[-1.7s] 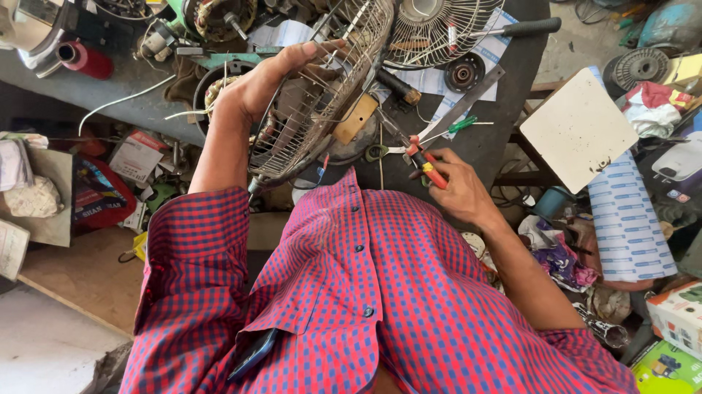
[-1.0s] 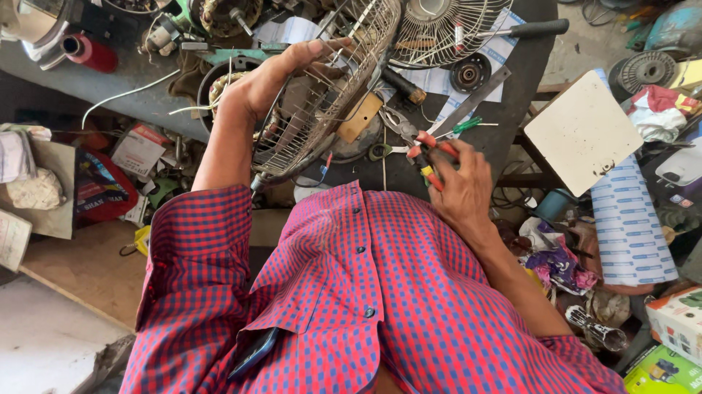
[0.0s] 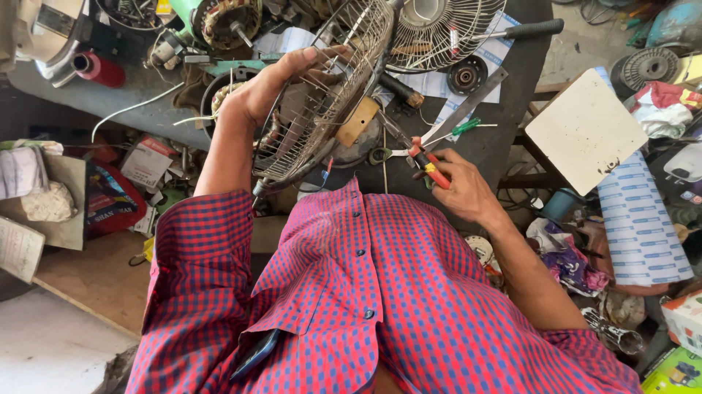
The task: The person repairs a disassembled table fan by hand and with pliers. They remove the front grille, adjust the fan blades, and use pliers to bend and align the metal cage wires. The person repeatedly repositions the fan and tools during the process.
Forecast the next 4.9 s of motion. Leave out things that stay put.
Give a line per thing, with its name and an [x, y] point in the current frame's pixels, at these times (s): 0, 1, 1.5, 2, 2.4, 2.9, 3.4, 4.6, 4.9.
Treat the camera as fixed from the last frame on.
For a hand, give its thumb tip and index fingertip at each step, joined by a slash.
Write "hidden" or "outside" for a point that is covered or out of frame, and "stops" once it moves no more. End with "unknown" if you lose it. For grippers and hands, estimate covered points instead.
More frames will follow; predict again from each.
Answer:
table fan with wire cage and tan motor housing: [327, 96] [345, 99] [343, 106] [340, 101] [338, 102] [341, 103] [355, 105] [355, 105] [361, 99]
pliers with red, black and yellow handles: [417, 151] [403, 163] [373, 163] [393, 164] [362, 157] [403, 186] [407, 206] [398, 195] [397, 185]
left hand: [309, 55]/[341, 51] [303, 42]/[348, 49] [319, 45]/[360, 54] [313, 36]/[348, 36] [319, 45]/[351, 45] [317, 46]/[347, 47] [220, 43]/[282, 46] [288, 136]/[311, 68] [319, 163]/[338, 86]
right hand: [436, 186]/[423, 173] [389, 190]/[395, 175] [344, 182]/[360, 168] [354, 182]/[375, 172] [332, 182]/[347, 167] [371, 204]/[388, 200] [378, 221]/[396, 213] [372, 213]/[379, 204] [394, 219]/[400, 199]

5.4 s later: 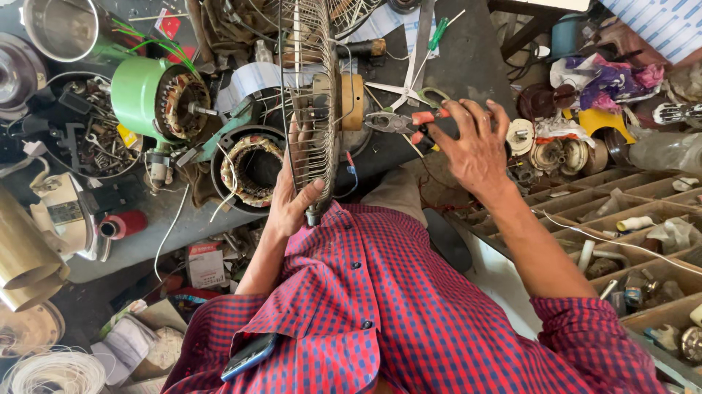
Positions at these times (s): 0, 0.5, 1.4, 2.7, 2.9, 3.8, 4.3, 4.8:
table fan with wire cage and tan motor housing: [317, 106] [318, 107] [306, 117] [303, 120] [302, 121] [302, 127] stops
pliers with red, black and yellow handles: [418, 125] [419, 124] [401, 133] [400, 126] [397, 126] [397, 128] [397, 136] [399, 135]
left hand: [324, 183]/[292, 118] [320, 184]/[285, 115] [284, 189]/[272, 124] [283, 184]/[275, 125] [282, 185]/[274, 126] [284, 188]/[271, 130] stops
right hand: [448, 137]/[431, 125] [448, 136]/[435, 124] [432, 153]/[413, 132] [440, 148]/[412, 126] [435, 146]/[407, 124] [435, 150]/[411, 130] [432, 153]/[413, 145] [437, 155]/[417, 150]

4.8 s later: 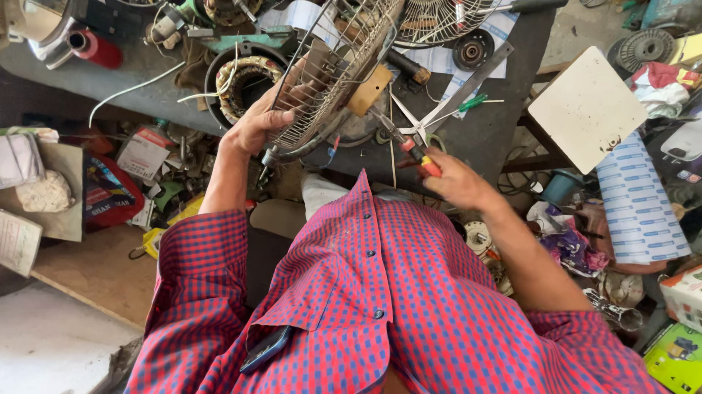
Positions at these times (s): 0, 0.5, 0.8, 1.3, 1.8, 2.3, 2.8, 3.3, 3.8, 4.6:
right hand: [426, 182]/[412, 167] [422, 173]/[418, 151] [423, 181]/[419, 164] [425, 176]/[421, 157] [422, 185]/[411, 161] [428, 172]/[421, 144] [425, 182]/[418, 161] [429, 161]/[422, 145] [423, 175]/[418, 157] [420, 189]/[413, 168]

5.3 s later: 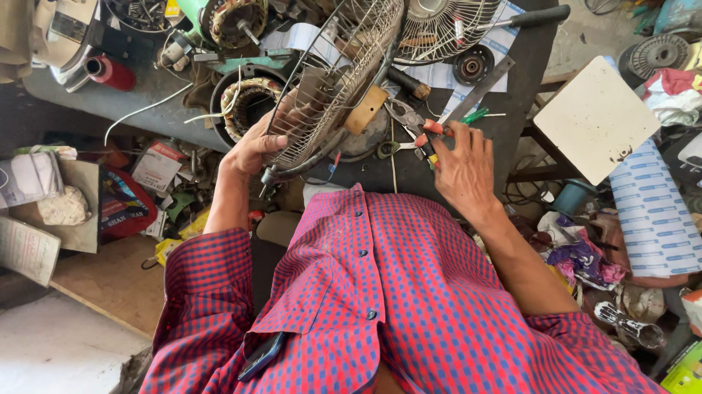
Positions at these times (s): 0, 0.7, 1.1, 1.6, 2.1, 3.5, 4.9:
pliers with red, black and yellow handles: [424, 132] [419, 147] [417, 144] [415, 147] [418, 149] [417, 152] [413, 148]
left hand: [279, 146]/[304, 89] [278, 158]/[294, 107] [270, 162]/[293, 103] [269, 163]/[292, 110] [272, 164]/[293, 110] [271, 162]/[294, 108] [304, 120]/[312, 95]
right hand: [442, 164]/[435, 140] [433, 188]/[411, 176] [430, 176]/[415, 157] [429, 179]/[428, 168] [431, 186]/[416, 169] [433, 188]/[419, 163] [427, 174]/[420, 154]

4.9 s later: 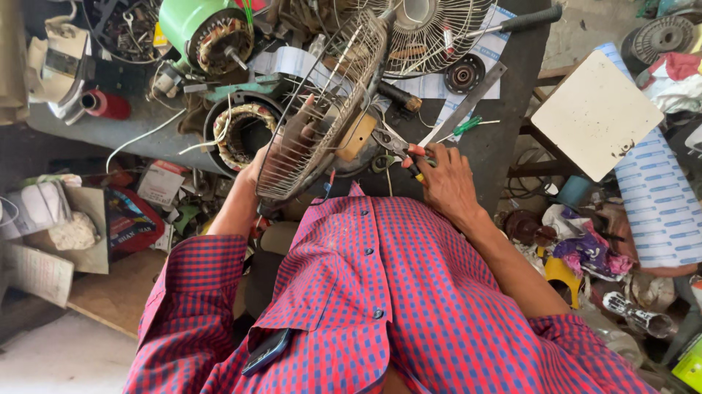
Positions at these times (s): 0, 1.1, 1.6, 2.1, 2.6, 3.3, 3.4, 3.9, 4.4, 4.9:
pliers with red, black and yellow handles: [409, 154] [406, 161] [409, 155] [433, 172] [433, 172] [433, 172] [433, 172] [433, 172] [402, 156] [404, 149]
left hand: [300, 135]/[306, 109] [306, 124]/[305, 99] [305, 119]/[307, 96] [304, 139]/[303, 108] [298, 130]/[300, 105] [303, 126]/[306, 100] [298, 134]/[300, 108] [296, 131]/[304, 104] [278, 139]/[308, 92] [272, 126]/[300, 86]
right hand: [425, 179]/[417, 159] [427, 189]/[409, 168] [401, 175]/[409, 153] [371, 138]/[369, 138] [370, 148]/[375, 137] [371, 142]/[374, 137] [371, 144]/[377, 134] [369, 142]/[377, 137] [397, 153]/[406, 129] [415, 168]/[429, 138]

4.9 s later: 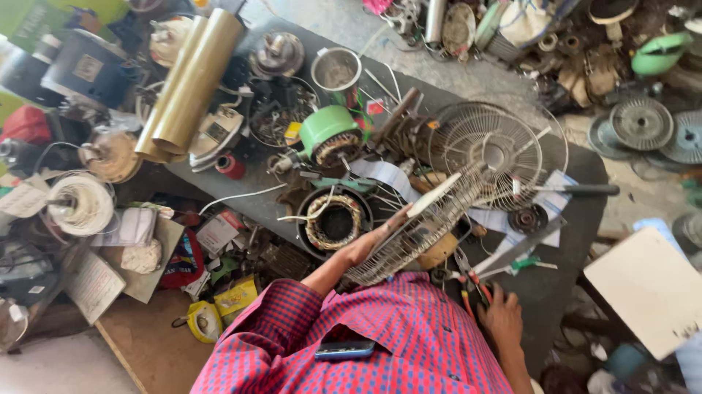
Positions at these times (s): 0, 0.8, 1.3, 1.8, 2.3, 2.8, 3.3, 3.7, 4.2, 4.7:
table fan with wire cage and tan motor housing: [419, 232] [418, 232] [417, 229] [414, 230] [413, 228] [410, 227] [412, 231] [408, 230] [402, 250] [421, 238]
pliers with red, black and yellow handles: [469, 280] [474, 295] [476, 283] [471, 286] [465, 290] [467, 286] [478, 289] [475, 284] [467, 290] [481, 292]
left hand: [387, 223]/[409, 202] [398, 229]/[408, 212] [385, 230]/[398, 217] [396, 234]/[403, 215] [376, 227]/[395, 218] [375, 226]/[391, 219] [377, 228]/[391, 220] [372, 229]/[387, 223] [382, 243]/[391, 227] [389, 231]/[407, 212]
right hand: [477, 301]/[495, 276] [482, 320]/[486, 307] [496, 309]/[492, 290] [485, 313]/[483, 293] [482, 322]/[482, 315] [482, 311]/[479, 300] [490, 319]/[491, 299] [485, 309]/[493, 291] [479, 313]/[477, 287] [487, 318]/[480, 305]

